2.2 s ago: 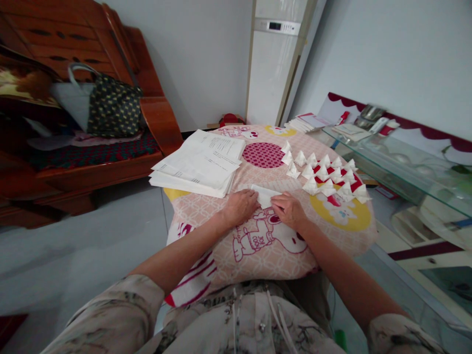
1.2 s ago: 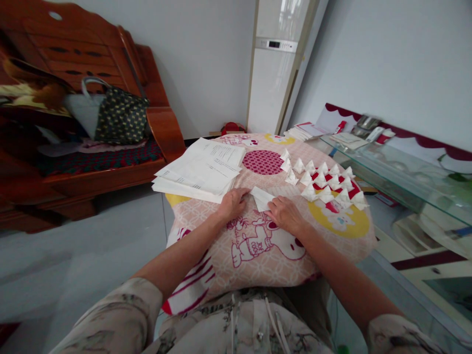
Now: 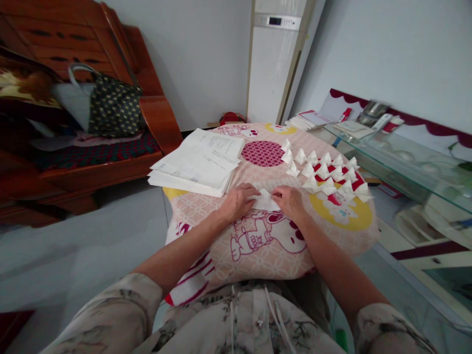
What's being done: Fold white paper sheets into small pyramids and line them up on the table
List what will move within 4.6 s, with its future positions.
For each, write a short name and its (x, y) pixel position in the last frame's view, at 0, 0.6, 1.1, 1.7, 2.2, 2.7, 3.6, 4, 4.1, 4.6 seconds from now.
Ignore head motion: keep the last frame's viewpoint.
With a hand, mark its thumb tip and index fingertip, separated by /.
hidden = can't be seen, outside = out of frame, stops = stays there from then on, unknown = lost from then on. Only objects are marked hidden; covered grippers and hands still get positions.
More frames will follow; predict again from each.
left hand: (253, 202)/(260, 197) (258, 204)/(257, 208) (251, 197)/(247, 201) (250, 197)/(246, 200) (251, 197)/(247, 200) (250, 198)/(245, 201) (250, 197)/(245, 201) (250, 197)/(246, 200) (250, 197)/(245, 200) (256, 203)/(267, 205)
right hand: (273, 196)/(272, 197) (273, 206)/(269, 210) (276, 201)/(276, 205) (275, 200)/(278, 205) (276, 199)/(277, 203) (276, 200)/(277, 203) (276, 199)/(277, 203) stops

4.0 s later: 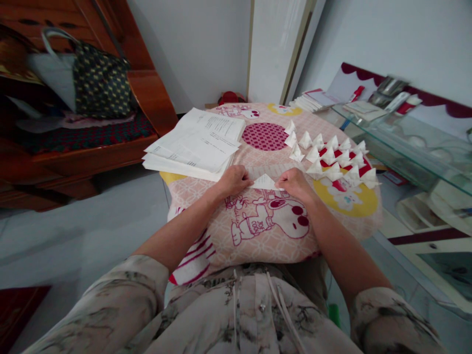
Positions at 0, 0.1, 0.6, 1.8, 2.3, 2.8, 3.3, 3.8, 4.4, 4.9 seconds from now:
folded white paper sheet: (264, 183) (264, 182) (270, 182) (272, 183) (267, 179) (267, 178) (268, 179) (272, 173) (267, 178) (268, 180)
left hand: (251, 182)/(246, 186) (251, 182)/(246, 185) (257, 189)/(268, 191) (257, 190)/(267, 191) (259, 185)/(261, 187) (261, 179)/(264, 179) (256, 177)/(257, 178) (257, 170)/(258, 169) (265, 172)/(257, 180) (268, 173)/(258, 182)
right hand: (278, 185)/(280, 188) (278, 185)/(279, 188) (281, 186)/(283, 187) (289, 188)/(286, 190) (271, 186)/(267, 184) (270, 178)/(267, 184) (277, 178)/(273, 181) (283, 174)/(283, 173) (278, 178)/(275, 174) (274, 183)/(273, 182)

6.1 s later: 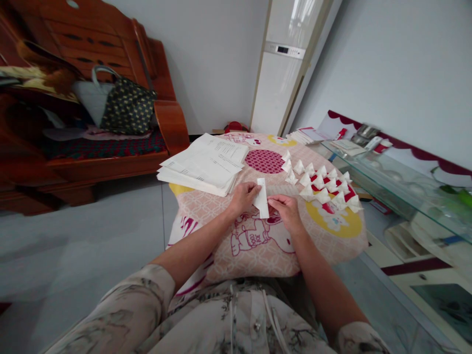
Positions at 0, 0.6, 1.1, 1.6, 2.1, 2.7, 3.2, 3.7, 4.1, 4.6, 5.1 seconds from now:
folded white paper sheet: (262, 200) (261, 200) (261, 203) (261, 203) (261, 205) (261, 206) (261, 206) (262, 207) (263, 206) (264, 203) (272, 185)
right hand: (268, 201)/(266, 200) (267, 202)/(265, 206) (267, 201)/(264, 209) (266, 202)/(264, 210) (265, 204)/(265, 211) (267, 201)/(266, 209) (267, 202)/(265, 210) (267, 204)/(265, 209) (269, 200)/(271, 201) (273, 195)/(269, 197) (277, 188)/(278, 188)

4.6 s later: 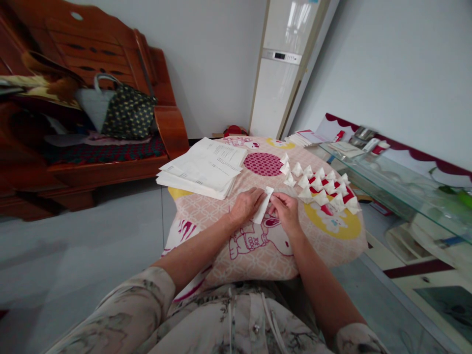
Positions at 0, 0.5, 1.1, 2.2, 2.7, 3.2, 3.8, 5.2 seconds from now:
folded white paper sheet: (263, 206) (270, 188) (265, 199) (265, 198) (264, 202) (263, 203) (264, 201) (268, 195)
left hand: (265, 196)/(262, 202) (263, 191)/(267, 186) (268, 198)/(265, 195) (265, 199)/(266, 199) (264, 192)/(266, 198) (265, 192)/(267, 197) (265, 194)/(265, 199) (257, 186)/(263, 194)
right hand: (271, 197)/(267, 200) (275, 190)/(276, 190) (271, 195)/(270, 197) (267, 198)/(271, 203) (266, 199)/(267, 203) (267, 199)/(265, 204) (269, 197)/(267, 199) (283, 193)/(284, 193)

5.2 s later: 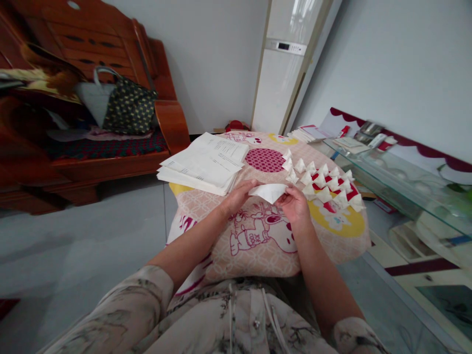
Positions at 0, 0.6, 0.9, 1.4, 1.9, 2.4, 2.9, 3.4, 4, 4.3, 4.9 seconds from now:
folded white paper sheet: (269, 192) (262, 186) (263, 191) (267, 199) (269, 200) (270, 200) (270, 199) (269, 200) (267, 197) (268, 198) (267, 201)
left hand: (258, 182)/(264, 190) (256, 184)/(252, 186) (262, 191)/(260, 193) (268, 196)/(267, 194) (273, 201)/(270, 194) (273, 200)/(273, 193) (272, 200)/(277, 194) (271, 199)/(277, 195) (265, 195)/(267, 195) (268, 195)/(267, 198) (267, 196)/(264, 198)
right hand: (285, 189)/(286, 189) (275, 198)/(273, 196) (277, 194)/(272, 185) (272, 195)/(270, 196) (275, 194)/(273, 196) (276, 194)/(274, 195) (278, 194)/(276, 196) (276, 193)/(273, 196) (273, 192)/(272, 195) (268, 193)/(271, 198) (271, 195)/(275, 200)

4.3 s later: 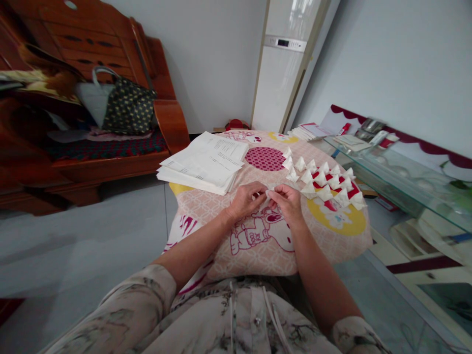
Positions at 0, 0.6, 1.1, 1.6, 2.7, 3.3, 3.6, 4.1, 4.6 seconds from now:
left hand: (268, 194)/(267, 197) (267, 195)/(264, 197) (267, 189)/(267, 192) (269, 193)/(265, 198) (260, 203)/(261, 196) (260, 199)/(251, 199) (261, 196)/(252, 196) (262, 196)/(262, 189) (263, 193)/(258, 195)

